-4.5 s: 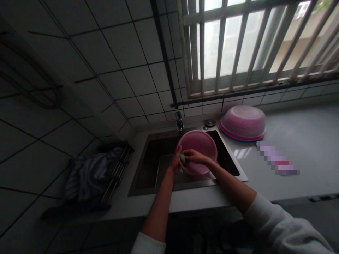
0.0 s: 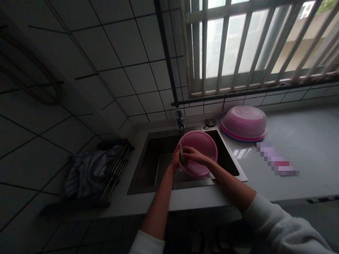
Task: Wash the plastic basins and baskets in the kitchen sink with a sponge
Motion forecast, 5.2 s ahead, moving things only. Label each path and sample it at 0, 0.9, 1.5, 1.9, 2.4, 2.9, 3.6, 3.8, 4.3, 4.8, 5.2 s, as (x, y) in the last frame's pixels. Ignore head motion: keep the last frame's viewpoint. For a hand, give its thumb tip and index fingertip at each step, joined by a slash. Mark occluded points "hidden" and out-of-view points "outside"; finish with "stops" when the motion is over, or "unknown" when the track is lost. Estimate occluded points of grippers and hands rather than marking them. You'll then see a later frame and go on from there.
green sponge: (182, 157) (189, 144) (192, 142) (190, 143) (184, 152) (184, 162) (185, 152) (193, 143) (192, 145) (188, 146) (184, 157)
right hand: (184, 156)/(183, 154) (190, 143)/(189, 142) (193, 140)/(192, 141) (192, 141)/(192, 142) (185, 150)/(186, 151) (181, 160)/(181, 160) (185, 150)/(185, 150) (192, 142)/(192, 142) (193, 140)/(193, 143) (188, 144)/(188, 146) (183, 153)/(183, 153)

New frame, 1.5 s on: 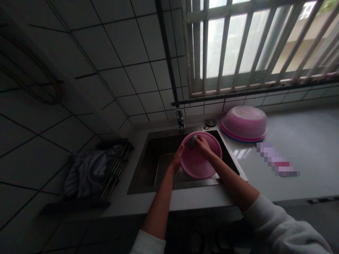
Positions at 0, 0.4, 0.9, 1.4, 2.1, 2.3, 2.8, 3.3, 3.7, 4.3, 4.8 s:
green sponge: (192, 142) (190, 143) (184, 152) (184, 162) (185, 153) (193, 144) (192, 145) (188, 147) (184, 157) (188, 151) (184, 164)
right hand: (193, 140)/(193, 141) (192, 141)/(192, 142) (185, 150)/(186, 151) (181, 160)/(182, 160) (185, 150)/(185, 151) (192, 142)/(192, 142) (193, 141)/(193, 143) (189, 144)/(188, 146) (183, 153)/(183, 153) (188, 148)/(187, 148) (182, 162)/(182, 162)

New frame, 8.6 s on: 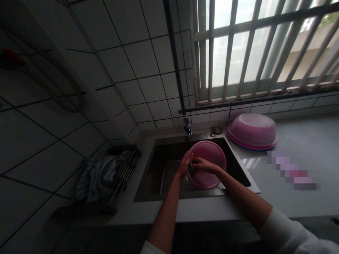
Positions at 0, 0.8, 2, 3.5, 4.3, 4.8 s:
green sponge: (191, 168) (195, 160) (198, 154) (196, 157) (196, 154) (198, 154)
right hand: (189, 166)/(189, 166) (193, 156)/(192, 155) (196, 151)/(195, 152) (195, 154)/(194, 154) stops

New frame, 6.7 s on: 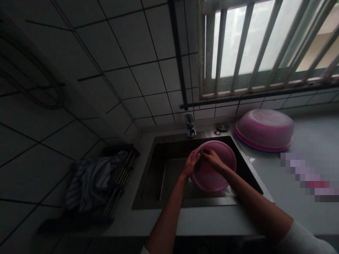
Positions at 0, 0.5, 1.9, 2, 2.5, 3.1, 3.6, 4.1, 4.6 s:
pink plastic basin: (213, 166) (211, 163) (216, 164) (213, 164) (206, 157) (211, 166) (209, 161) (209, 162) (214, 164)
green sponge: (199, 160) (197, 169) (198, 158) (195, 163) (195, 168) (194, 165) (203, 168) (209, 156) hidden
left hand: (200, 154)/(200, 150) (199, 155)/(197, 148) (197, 153)/(197, 149) (196, 154)/(197, 149) (196, 154)/(190, 147) (198, 154)/(198, 149) (196, 152)/(195, 145) (196, 152)/(195, 146) (198, 152)/(199, 148)
right hand: (200, 155)/(199, 155) (196, 161)/(194, 160) (197, 157)/(196, 156) (194, 161)/(193, 161) (192, 166)/(191, 165) (193, 163)/(192, 163) (201, 168)/(202, 168) (209, 156)/(207, 154) unknown

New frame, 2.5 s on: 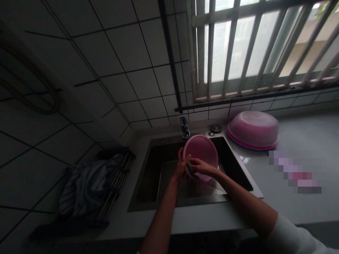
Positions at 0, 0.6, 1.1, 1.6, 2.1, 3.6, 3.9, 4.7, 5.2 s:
pink plastic basin: (201, 158) (205, 166) (203, 162) (203, 162) (208, 164) (196, 176) (193, 172) (195, 176) (194, 175)
green sponge: (190, 169) (189, 167) (198, 169) (204, 157) hidden (191, 149) (194, 148) (188, 153) (188, 152)
left hand: (191, 155)/(186, 149) (192, 156)/(193, 151) (190, 153)/(190, 147) (191, 153)/(190, 148) (192, 153)/(194, 150) (188, 157)/(191, 155) (183, 157)/(187, 151) (185, 158)/(188, 154) (185, 158)/(188, 154)
right hand: (187, 167)/(186, 167) (188, 164)/(187, 164) (197, 170)/(198, 169) (204, 157)/(203, 156) unknown

